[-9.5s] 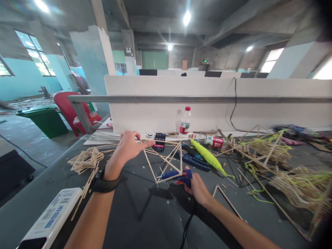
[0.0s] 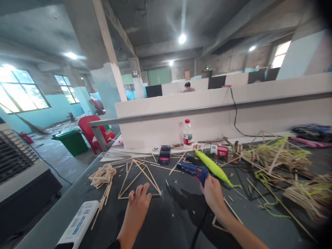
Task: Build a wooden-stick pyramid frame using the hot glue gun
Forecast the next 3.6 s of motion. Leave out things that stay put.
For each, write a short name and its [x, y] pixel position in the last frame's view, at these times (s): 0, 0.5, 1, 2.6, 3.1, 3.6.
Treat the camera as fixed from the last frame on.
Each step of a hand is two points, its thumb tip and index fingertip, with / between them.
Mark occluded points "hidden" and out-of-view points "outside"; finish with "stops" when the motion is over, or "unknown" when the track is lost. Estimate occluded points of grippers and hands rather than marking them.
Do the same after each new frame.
blue hot glue gun: [195, 171] [188, 181] [196, 188] [95, 185] [91, 174] [91, 174]
left hand: [146, 197]/[152, 195] [153, 200]/[156, 198] [168, 221]/[168, 217] [100, 183]/[92, 181] [159, 148]/[158, 141] [162, 150]/[167, 145]
right hand: [203, 169]/[202, 183] [193, 178]/[191, 182] [197, 191]/[195, 205] unknown

